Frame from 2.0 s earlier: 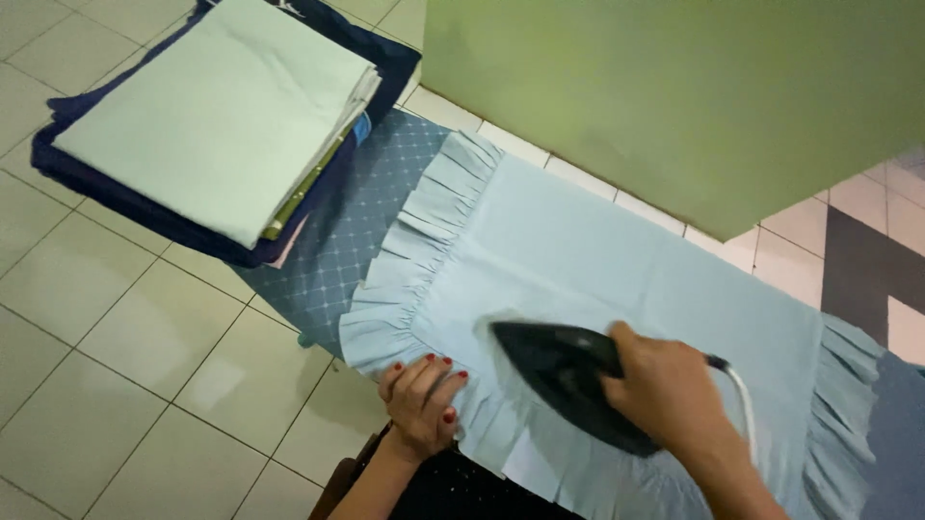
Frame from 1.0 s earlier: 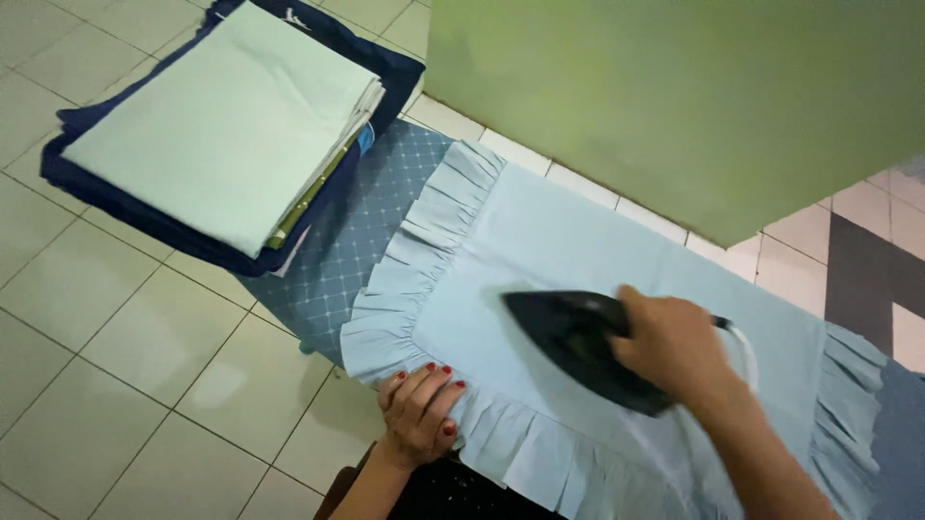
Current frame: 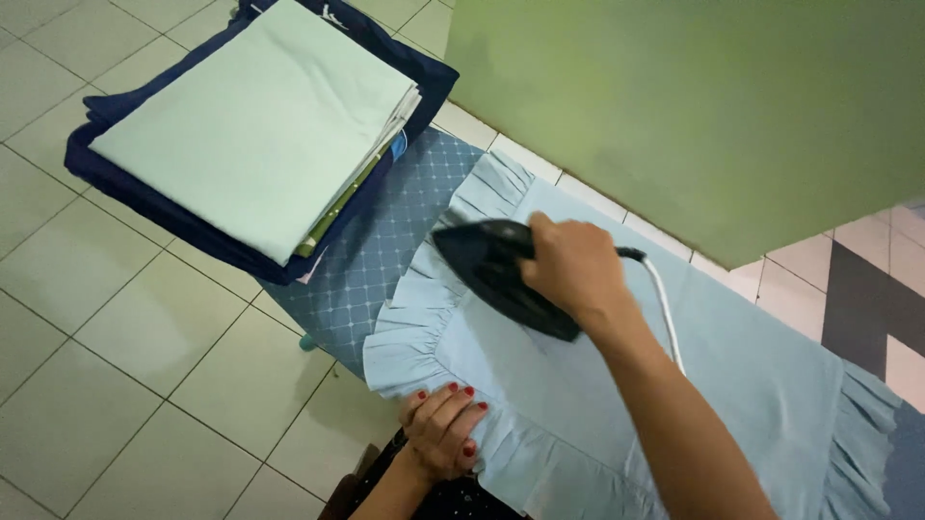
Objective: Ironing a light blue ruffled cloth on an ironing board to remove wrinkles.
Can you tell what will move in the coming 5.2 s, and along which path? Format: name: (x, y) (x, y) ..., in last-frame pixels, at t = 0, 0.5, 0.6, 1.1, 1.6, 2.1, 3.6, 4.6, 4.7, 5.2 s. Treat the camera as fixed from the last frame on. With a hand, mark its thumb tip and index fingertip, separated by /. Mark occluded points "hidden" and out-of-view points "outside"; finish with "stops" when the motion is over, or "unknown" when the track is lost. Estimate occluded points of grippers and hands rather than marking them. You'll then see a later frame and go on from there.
black clothes iron: (513, 273) (583, 299) (634, 316) (753, 364) (554, 229) (530, 211) (834, 474) (599, 424) (627, 449) outside
left hand: (469, 443)/(482, 407) (471, 450)/(481, 410) (471, 451)/(481, 412) (464, 449)/(477, 412) (466, 445)/(476, 410) (471, 444)/(481, 408) (462, 438)/(467, 406) (467, 444)/(469, 409) (464, 443)/(465, 409) (458, 445)/(460, 408)
right hand: (531, 260)/(548, 248) (607, 288)/(617, 270) (654, 307)/(667, 292) (780, 352)/(788, 338) (580, 217)/(588, 207) (557, 193)/(563, 191) (855, 466)/(869, 465) (622, 421)/(639, 416) (653, 452)/(668, 441) outside

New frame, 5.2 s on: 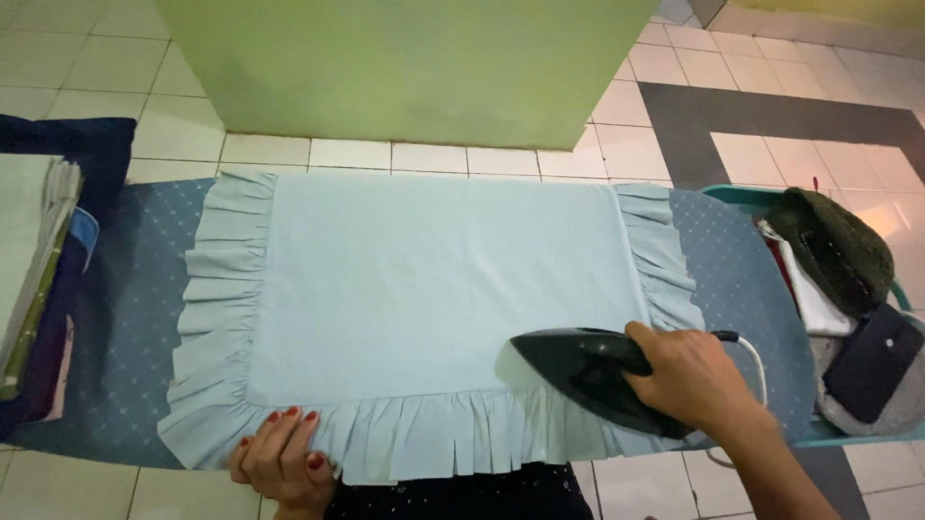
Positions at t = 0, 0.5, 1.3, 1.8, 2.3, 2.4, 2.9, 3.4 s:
black clothes iron: (607, 376) (442, 415) (650, 378) (730, 331) (749, 322) stops
light blue ruffled cloth: (441, 315) (441, 315) (441, 315) (441, 315) (441, 315) (441, 315) (439, 327) (428, 340)
left hand: (308, 457)/(308, 422) (307, 453)/(308, 421) (306, 449)/(307, 417) (296, 456)/(271, 408) (223, 395)/(160, 384) (244, 379)/(192, 373) (259, 362)/(233, 369) (244, 383)/(227, 374)
right hand: (630, 372)/(643, 357) (466, 436)/(466, 403) (669, 376)/(675, 353) (746, 310)/(776, 311) (649, 392)/(684, 372) (648, 399)/(701, 384) (651, 360)/(664, 373) (640, 363)/(676, 369)

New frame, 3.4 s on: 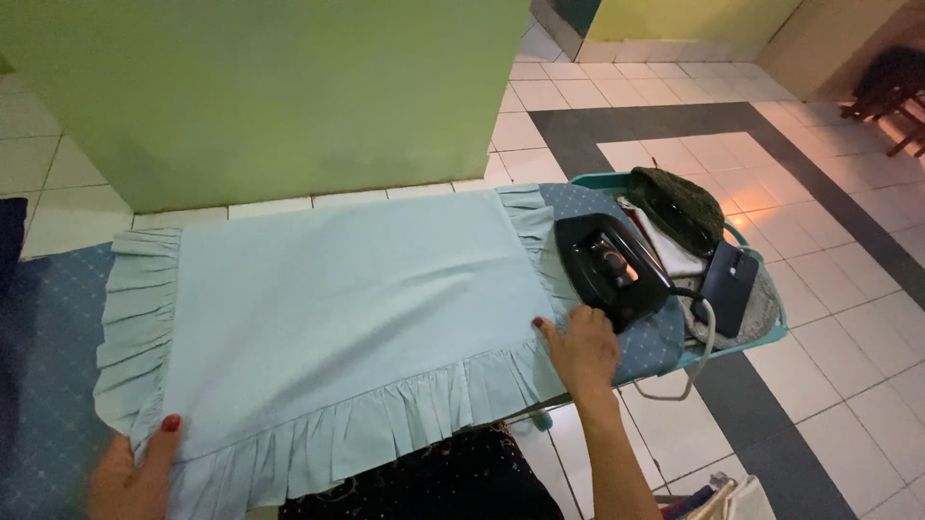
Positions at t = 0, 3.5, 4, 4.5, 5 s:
black clothes iron: (610, 267) hidden (438, 375) (191, 420) (405, 316)
left hand: (173, 417)/(155, 416) (88, 457)/(50, 455) (109, 417)/(96, 433) (1, 421)/(15, 402) (108, 405)/(78, 442)

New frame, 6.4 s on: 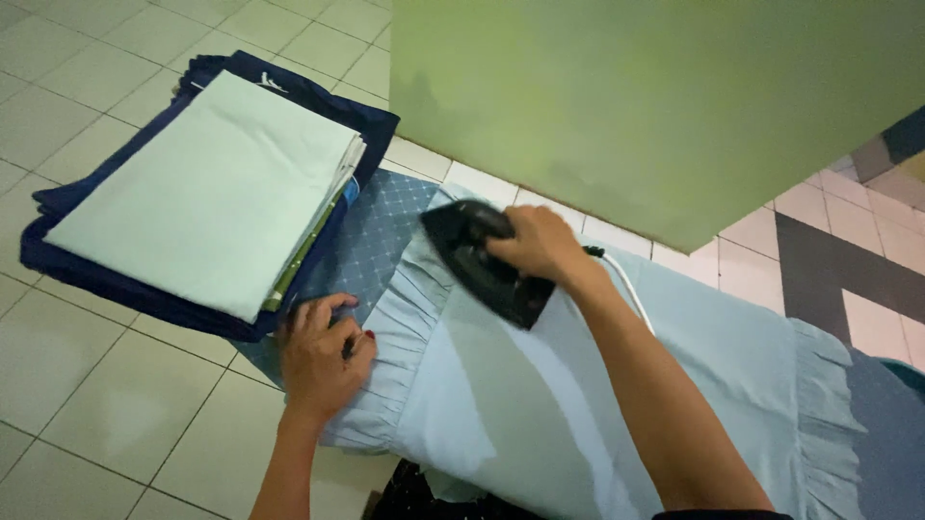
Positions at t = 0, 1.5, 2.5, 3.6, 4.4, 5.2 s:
black clothes iron: (488, 259) (744, 411) (611, 325) (824, 491) (685, 363) (567, 329)
left hand: (364, 338)/(354, 353) (464, 286)/(444, 237) (457, 291)/(446, 242) (561, 337)/(548, 284) (501, 286)/(480, 245) (435, 228)/(424, 211)
right hand: (483, 248)/(506, 240) (750, 394)/(770, 410) (617, 310)/(639, 306) (842, 476)/(853, 487) (685, 345)/(704, 356) (561, 313)/(583, 315)

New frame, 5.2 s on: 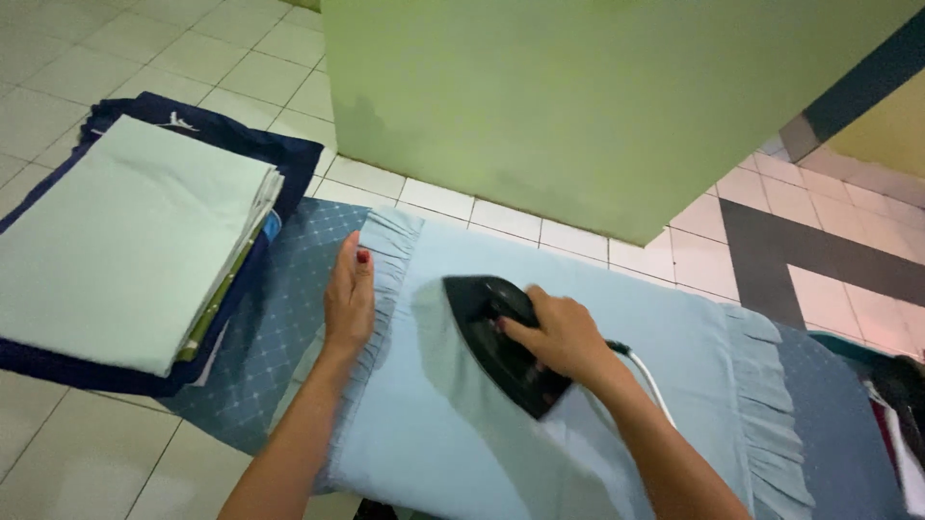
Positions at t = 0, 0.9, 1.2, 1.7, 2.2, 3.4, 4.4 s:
black clothes iron: (507, 338) (598, 398) (710, 396) (705, 393) (608, 335) (703, 446) (857, 491)
left hand: (364, 251)/(358, 235) (417, 289)/(399, 259) (422, 296)/(400, 260) (422, 299)/(401, 256) (423, 289)/(401, 260) (411, 280)/(355, 250) (348, 265)/(329, 281)
right hand: (499, 323)/(523, 321) (605, 391)/(622, 375) (714, 388)/(727, 386) (714, 379)/(725, 380) (606, 322)/(621, 317) (704, 433)/(717, 427) (877, 487)/(891, 485)

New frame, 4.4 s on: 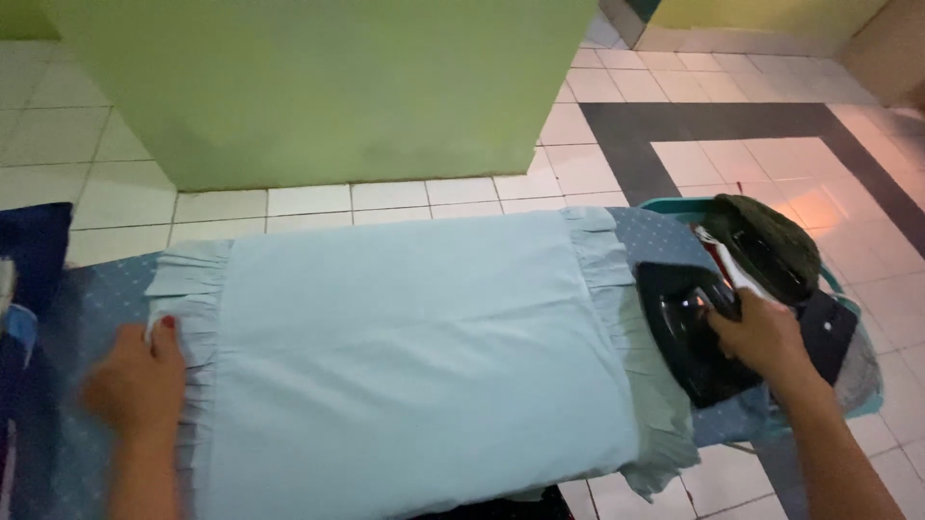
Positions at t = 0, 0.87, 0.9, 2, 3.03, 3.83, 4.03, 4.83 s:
black clothes iron: (697, 326) (709, 304) (709, 304) (709, 304) (709, 304) (708, 290) (707, 287) (476, 364)
light blue ruffled cloth: (412, 358) (437, 351) (439, 351) (447, 383) (438, 357) (431, 362) stops
left hand: (163, 322)/(151, 347) (241, 355)/(194, 391) (241, 359)/(198, 392) outside (216, 273)/(190, 285) (202, 284)/(165, 312) (211, 315)/(135, 330) (196, 340)/(198, 314)
right hand: (710, 316)/(722, 309) (603, 328)/(637, 329) (605, 329)/(634, 330) unknown

